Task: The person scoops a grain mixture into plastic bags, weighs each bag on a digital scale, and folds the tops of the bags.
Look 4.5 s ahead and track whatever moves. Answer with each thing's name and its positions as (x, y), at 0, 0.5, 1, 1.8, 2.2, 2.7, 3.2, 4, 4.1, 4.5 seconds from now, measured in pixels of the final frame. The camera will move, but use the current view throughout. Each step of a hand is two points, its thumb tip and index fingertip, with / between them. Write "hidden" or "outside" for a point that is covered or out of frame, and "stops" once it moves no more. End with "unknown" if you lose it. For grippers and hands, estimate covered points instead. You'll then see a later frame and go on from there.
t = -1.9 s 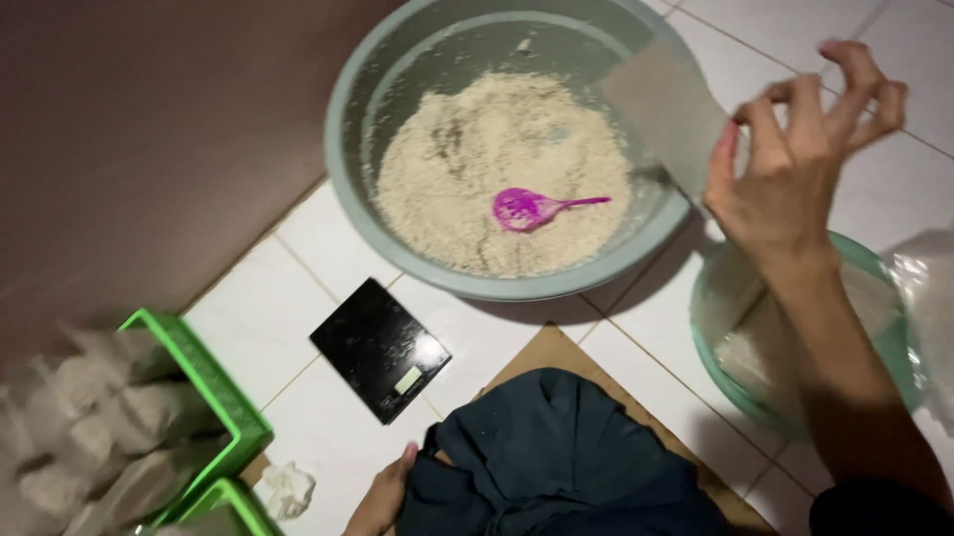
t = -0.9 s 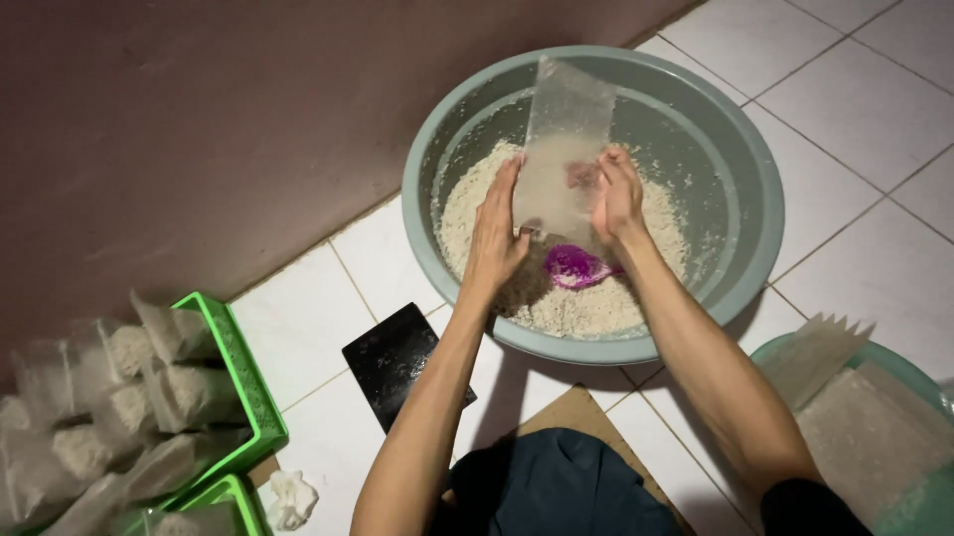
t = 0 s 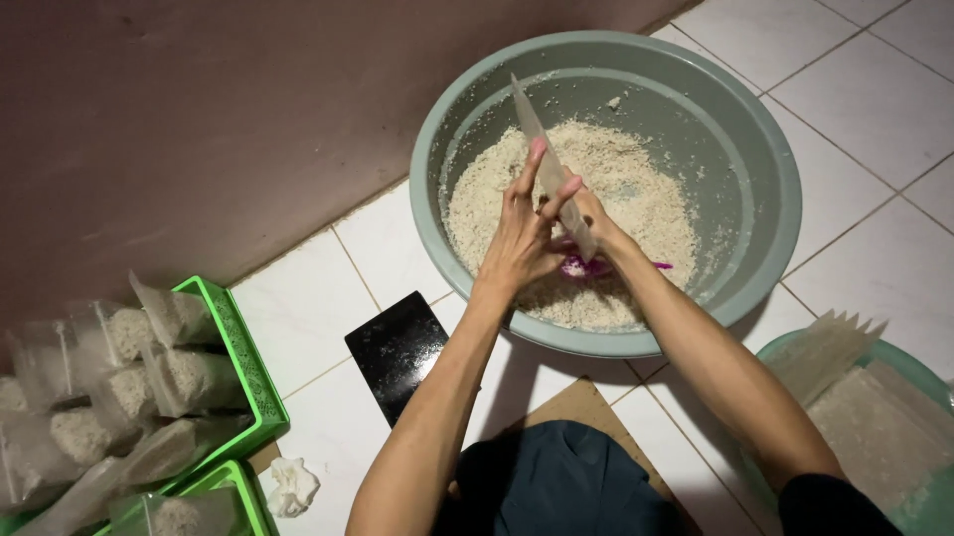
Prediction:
clear plastic zip bag: (552, 168) (544, 190) (547, 198) (530, 192) (547, 187) (562, 193) (567, 190) (556, 186) stops
purple plastic spoon: (602, 268) (602, 268) (595, 265) (642, 201) (609, 246) (632, 245) (702, 150) (621, 133) (621, 120) (663, 166)
left hand: (580, 237)/(574, 178) (588, 233)/(540, 156) (580, 221)/(536, 162) (557, 213)/(495, 163) (561, 229)/(528, 146) (589, 237)/(549, 157) (584, 251)/(549, 159) (571, 238)/(530, 156) stops
right hand: (554, 176)/(540, 187) (589, 209)/(595, 206) (609, 266)/(617, 259) (641, 218)/(652, 212) (614, 249)/(628, 243) (639, 248)/(653, 258) (712, 141)/(737, 171) (587, 151)/(638, 138) (587, 115)/(647, 125) (668, 170)/(689, 172)

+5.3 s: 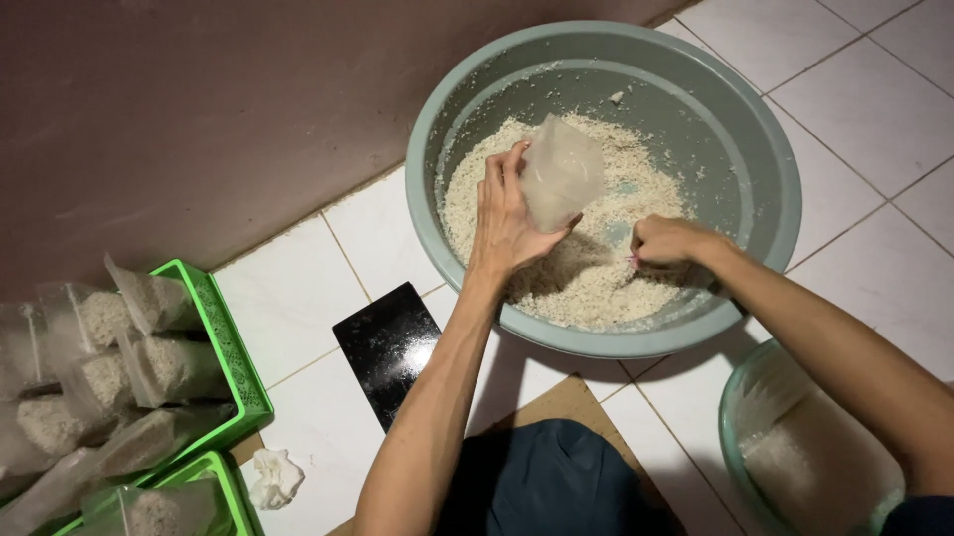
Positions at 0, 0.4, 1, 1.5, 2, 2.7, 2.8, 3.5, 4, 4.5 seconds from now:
clear plastic zip bag: (560, 171) (565, 175) (562, 176) (560, 177) (557, 170) (550, 164) (545, 164) (574, 193) (565, 197) (565, 193)
purple plastic spoon: (632, 262) (678, 211) (669, 127) (629, 123) (619, 195) (590, 275) (593, 270) (718, 161) (666, 166) (627, 135)
left hand: (572, 223)/(530, 138) (577, 227)/(538, 144) (570, 226)/(533, 145) (565, 227)/(533, 148) (562, 217)/(522, 137) (562, 202)/(507, 131) (561, 203)/(505, 130) (578, 238)/(549, 160) (578, 238)/(545, 165) (569, 241)/(541, 165)
right hand: (641, 262)/(646, 258) (697, 217)/(694, 221) (693, 124)/(693, 134) (588, 144)/(641, 121) (620, 197)/(635, 183) (579, 283)/(587, 278) (584, 280)/(592, 275) (735, 162)/(731, 164) (699, 142)/(719, 166) (596, 141)/(635, 131)

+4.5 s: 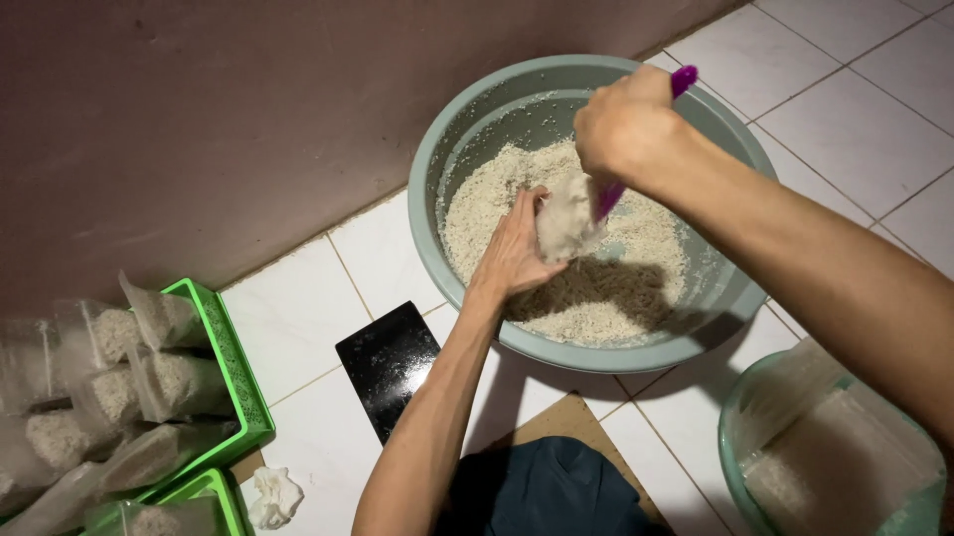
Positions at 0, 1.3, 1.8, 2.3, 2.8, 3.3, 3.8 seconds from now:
clear plastic zip bag: (568, 217) (566, 209) (566, 211) (559, 218) (562, 205) stops
purple plastic spoon: (628, 164) (646, 279) (668, 171) (607, 194) (665, 142) (585, 253) (663, 220)
left hand: (572, 263)/(545, 191) (565, 250)/(545, 182) (573, 252)/(539, 181) (565, 259)/(543, 186) (567, 244)/(530, 179) (567, 238)/(532, 182) (570, 245)/(529, 183)
right hand: (598, 169)/(635, 160) (661, 279)/(663, 280) (682, 173)/(697, 167) (578, 202)/(620, 186) (667, 132)/(707, 165) (587, 256)/(601, 251) (688, 218)/(689, 222)

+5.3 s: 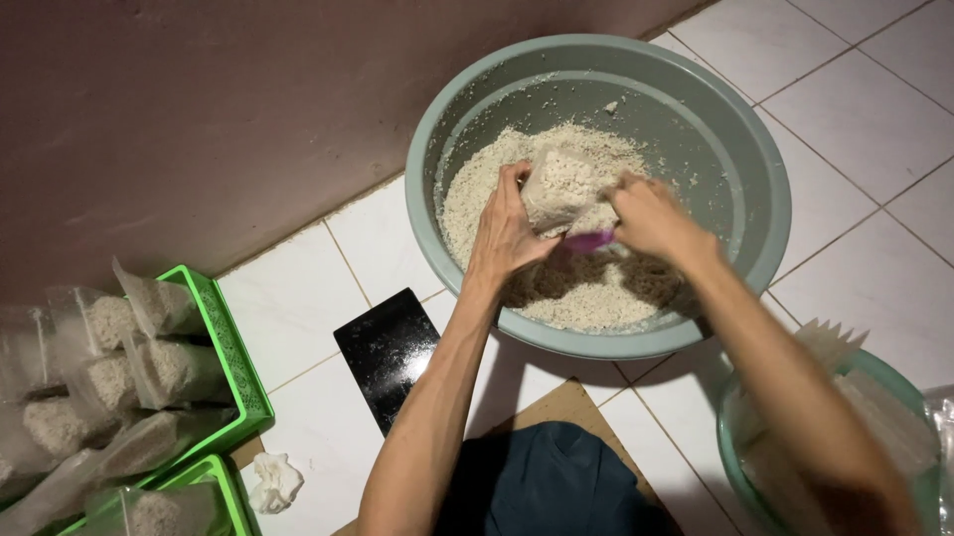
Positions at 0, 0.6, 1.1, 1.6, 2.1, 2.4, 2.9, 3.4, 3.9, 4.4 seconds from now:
clear plastic zip bag: (560, 188) (554, 178) (583, 161) (586, 145) (585, 169) (580, 209) (566, 209) (567, 206) (566, 211) (559, 211)
left hand: (563, 231)/(534, 164) (564, 224)/(530, 161) (588, 234)/(532, 149) (569, 233)/(534, 156) (545, 189)/(539, 155) (557, 198)/(546, 190) (536, 206)/(532, 192) (531, 209)/(532, 188) (540, 203)/(535, 192) (527, 219)/(531, 190)
right hand: (616, 224)/(615, 207) (553, 196)/(564, 205) (619, 148)/(617, 173) (642, 129)/(639, 156) (620, 139)/(623, 171) (614, 178)/(617, 198) (586, 200)/(596, 215) (591, 198)/(596, 215) (595, 195)/(595, 210) (588, 199)/(589, 214)

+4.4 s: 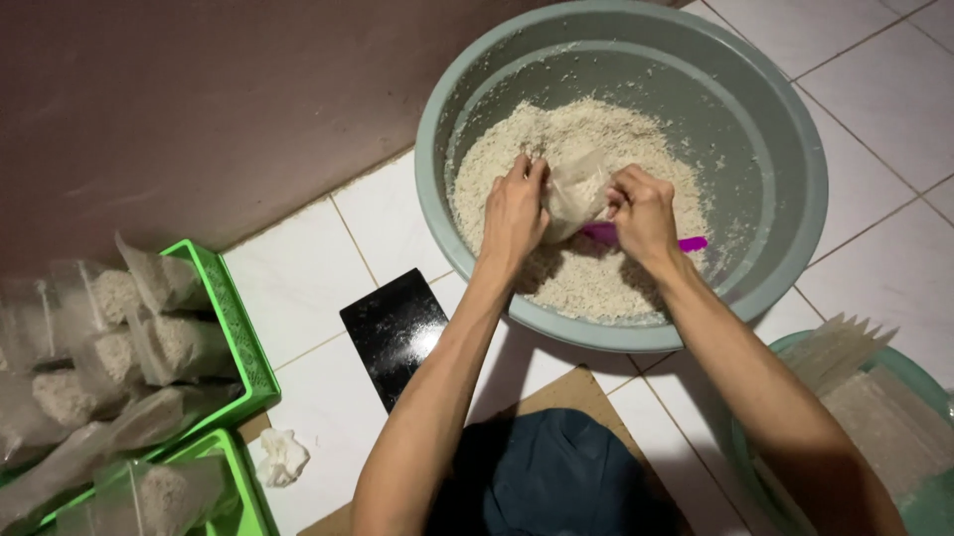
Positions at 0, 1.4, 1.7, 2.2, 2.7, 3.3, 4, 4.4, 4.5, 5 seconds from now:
clear plastic zip bag: (575, 194) (570, 194) (625, 164) (640, 161) (642, 160) (635, 161) (646, 135) (618, 156) (618, 157) (606, 151)
left hand: (541, 201)/(546, 171) (541, 169)/(550, 147) (535, 186)/(533, 172) (561, 207)/(587, 169) (543, 203)/(567, 183) (548, 214)/(592, 178) (561, 196)/(562, 166) (570, 202)/(571, 159) (579, 209)/(574, 144) (617, 233)/(571, 146)
right hand: (607, 182)/(607, 198) (550, 242)/(565, 167) (617, 182)/(625, 139) (633, 163)/(636, 131) (657, 182)/(653, 131) (602, 165)/(637, 131) (635, 170)/(664, 131) (599, 182)/(621, 148) (600, 180)/(615, 150) (629, 153)/(616, 122)

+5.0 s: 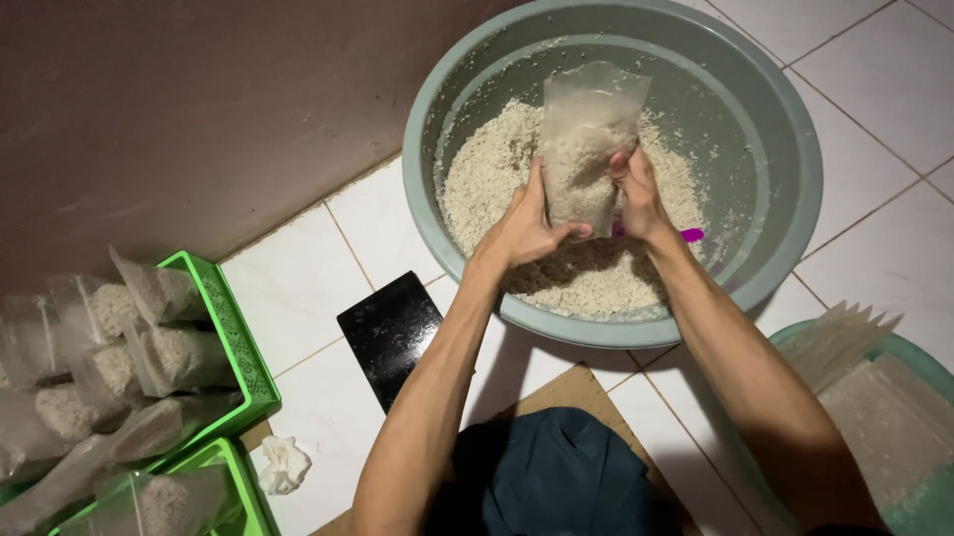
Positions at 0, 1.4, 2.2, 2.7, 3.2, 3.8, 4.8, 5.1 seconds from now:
clear plastic zip bag: (587, 149) (580, 126) (658, 99) (628, 108) (621, 128) (634, 112) (633, 115) (642, 113)
left hand: (603, 230)/(553, 145) (579, 202)/(539, 136) (548, 197)/(549, 196) (561, 194)/(532, 145) (549, 181)/(529, 137) (547, 207)/(544, 196) (560, 177)/(533, 128) (562, 194)/(547, 148)
right hand: (610, 150)/(597, 119) (558, 207)/(573, 142) (595, 165)/(642, 128) (572, 165)/(605, 131) (576, 180)/(588, 159) (583, 172)/(604, 160) (582, 171)/(604, 157) (595, 156)/(618, 187)

